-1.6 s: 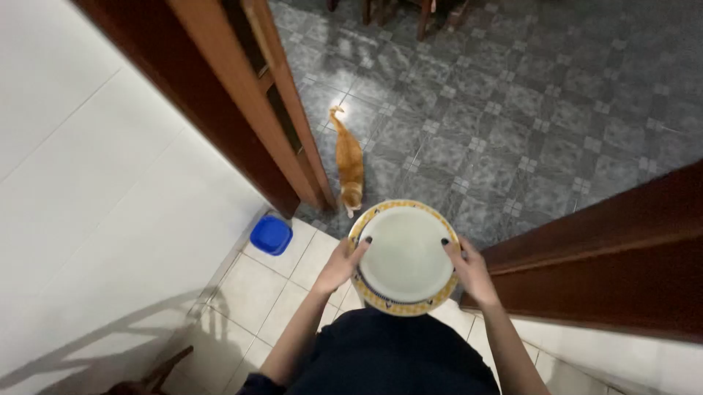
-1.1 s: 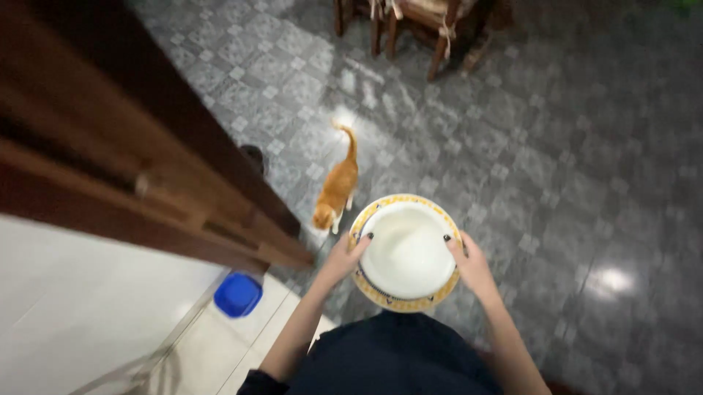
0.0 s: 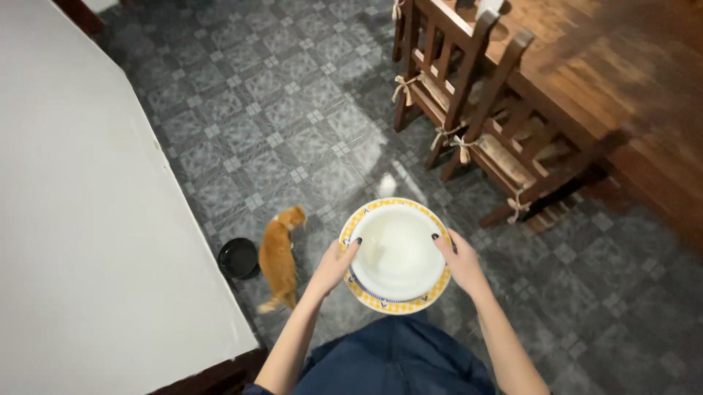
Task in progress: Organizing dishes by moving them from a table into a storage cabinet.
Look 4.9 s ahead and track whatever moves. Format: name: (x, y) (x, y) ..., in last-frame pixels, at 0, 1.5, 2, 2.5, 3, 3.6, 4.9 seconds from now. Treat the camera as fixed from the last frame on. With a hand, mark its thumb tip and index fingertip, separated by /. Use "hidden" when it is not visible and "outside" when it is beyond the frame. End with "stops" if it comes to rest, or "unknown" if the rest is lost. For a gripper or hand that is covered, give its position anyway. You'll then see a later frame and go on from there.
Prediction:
yellow-rimmed plate stacked with a white bowl: (395, 256) outside outside outside outside outside outside
left hand: (356, 244)/(350, 245) outside outside outside outside outside outside
right hand: (438, 238)/(440, 231) outside outside outside outside outside outside

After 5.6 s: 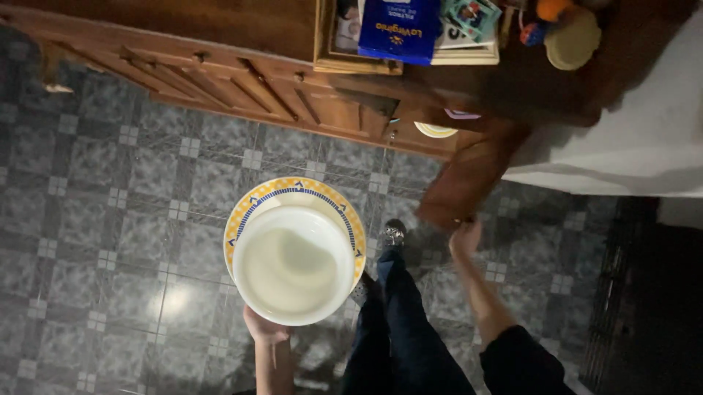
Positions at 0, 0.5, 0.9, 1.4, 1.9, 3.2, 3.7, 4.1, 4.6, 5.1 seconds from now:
yellow-rimmed plate stacked with a white bowl: (294, 249) (321, 255) (367, 232) (384, 202) (372, 195) (367, 189) (387, 188) (390, 187) stops
white bowl: hidden hidden hidden hidden (440, 122) (404, 188) (389, 196) stops
short wooden cabinet door: (470, 178) (497, 182) (509, 205) stops
left hand: (251, 291)/(264, 273) (301, 322)/(285, 275) (328, 251)/(340, 240) (353, 212)/(362, 206) (347, 208)/(354, 201) (361, 197)/(368, 191) (362, 197)/(369, 190) (366, 195)/(373, 190) (368, 194)/(375, 188) (370, 192)/(378, 187)
right hand: (461, 216)/(467, 211) (512, 236)/(544, 223) (466, 202)/(471, 189) (423, 163)/(421, 158) (437, 119)/(433, 118) (430, 196)/(427, 185) (410, 200)/(408, 186) (410, 199)/(411, 189) (410, 199)/(411, 185) (431, 191)/(431, 183)

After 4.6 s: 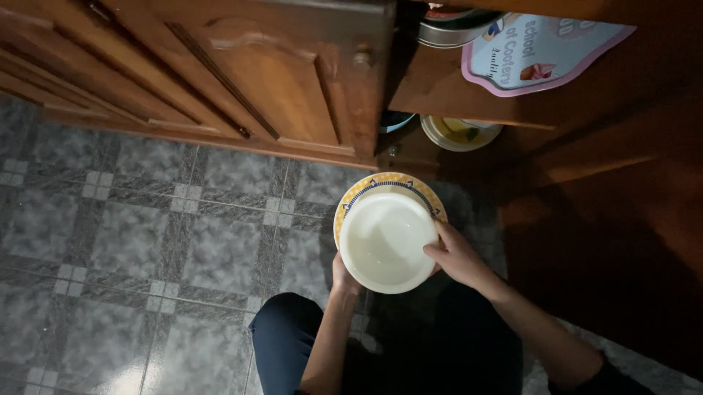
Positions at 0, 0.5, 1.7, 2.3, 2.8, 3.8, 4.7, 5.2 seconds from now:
yellow-rimmed plate stacked with a white bowl: (390, 228) (395, 229) (452, 154) (467, 138) (467, 137) (469, 139) hidden hidden
white bowl: (388, 242) (390, 241) (453, 149) (469, 132) (466, 129) hidden hidden hidden
short wooden cabinet door: (602, 258) (602, 258) (602, 258) (602, 258) (602, 258) (602, 258) (610, 273) (551, 193)
left hand: (348, 241)/(361, 230) (351, 237)/(366, 229) (415, 121)/(423, 119) (455, 120)/(441, 112) (446, 112)/(439, 108) (459, 134)/(440, 119) outside outside
right hand: (422, 248)/(421, 222) (454, 232)/(452, 219) (482, 160)/(475, 156) (484, 138)/(477, 134) (488, 132)/(482, 128) (482, 152)/(483, 153) outside (492, 244)/(485, 253)

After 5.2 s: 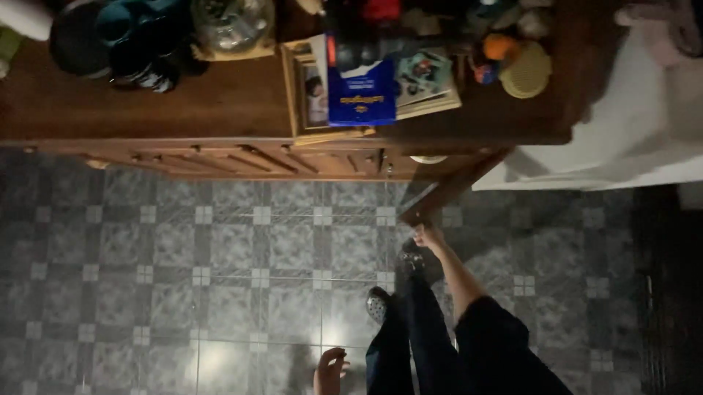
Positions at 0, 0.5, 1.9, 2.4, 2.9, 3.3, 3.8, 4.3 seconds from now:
short wooden cabinet door: (450, 189) (427, 170) (415, 176) (415, 176) (415, 176) (415, 176) hidden hidden
right hand: (419, 222)/(417, 226) (402, 161)/(395, 163) outside outside outside outside outside outside

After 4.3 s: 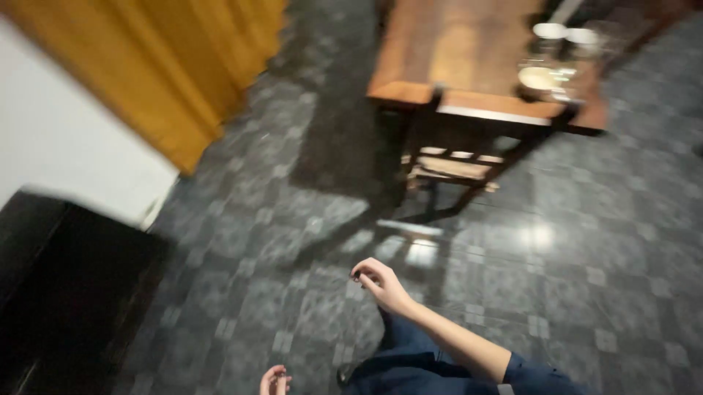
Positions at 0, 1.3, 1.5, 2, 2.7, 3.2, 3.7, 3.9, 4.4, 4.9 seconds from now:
black mug with black handle and white interior: (580, 42) (580, 42) (580, 42) (573, 35) outside outside (602, 36) (596, 49) (591, 74) (599, 180)
printed dark mug with white handle: (548, 35) (548, 35) (548, 35) (548, 35) (548, 35) (548, 35) (534, 45) (526, 53) outside (593, 26)
left hand: (285, 366)/(280, 356) (587, 90)/(589, 87) (596, 73)/(598, 69) (583, 77)/(578, 75) (645, 8)/outside outside (623, 28)/(600, 22) (617, 39)/(594, 38) (612, 61)/(590, 62) (617, 157)/(597, 165)
right hand: (360, 275)/(354, 272) (665, 114)/(658, 113) (681, 77)/(673, 76) (598, 42)/(597, 39) outside/(660, 1) outside (543, 53)/(538, 40) (536, 61)/(534, 51) outside (616, 28)/(603, 24)

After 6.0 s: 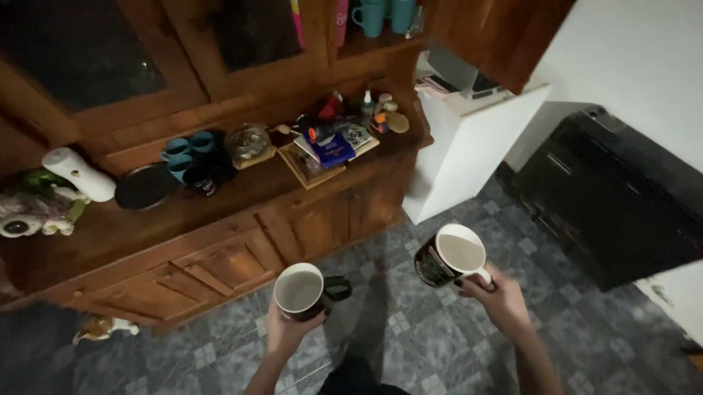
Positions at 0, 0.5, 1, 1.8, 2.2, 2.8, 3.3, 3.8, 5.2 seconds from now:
black mug with black handle and white interior: (301, 293) (339, 194) (344, 150) (354, 121) (355, 110) (357, 55) (356, 11) outside outside
printed dark mug with white handle: (450, 256) (428, 143) (385, 45) (363, 40) (361, 38) (375, 6) stops
left hand: (322, 311)/(293, 281) (357, 205)/(332, 187) (362, 156)/(333, 147) (370, 124)/(344, 118) (372, 113)/(346, 105) (374, 64)/(347, 45) (373, 25)/outside outside outside
right hand: (465, 280)/(466, 260) (440, 158)/(438, 153) (399, 58)/(398, 57) (376, 44)/(379, 44) (374, 43)/(377, 38) outside outside outside outside

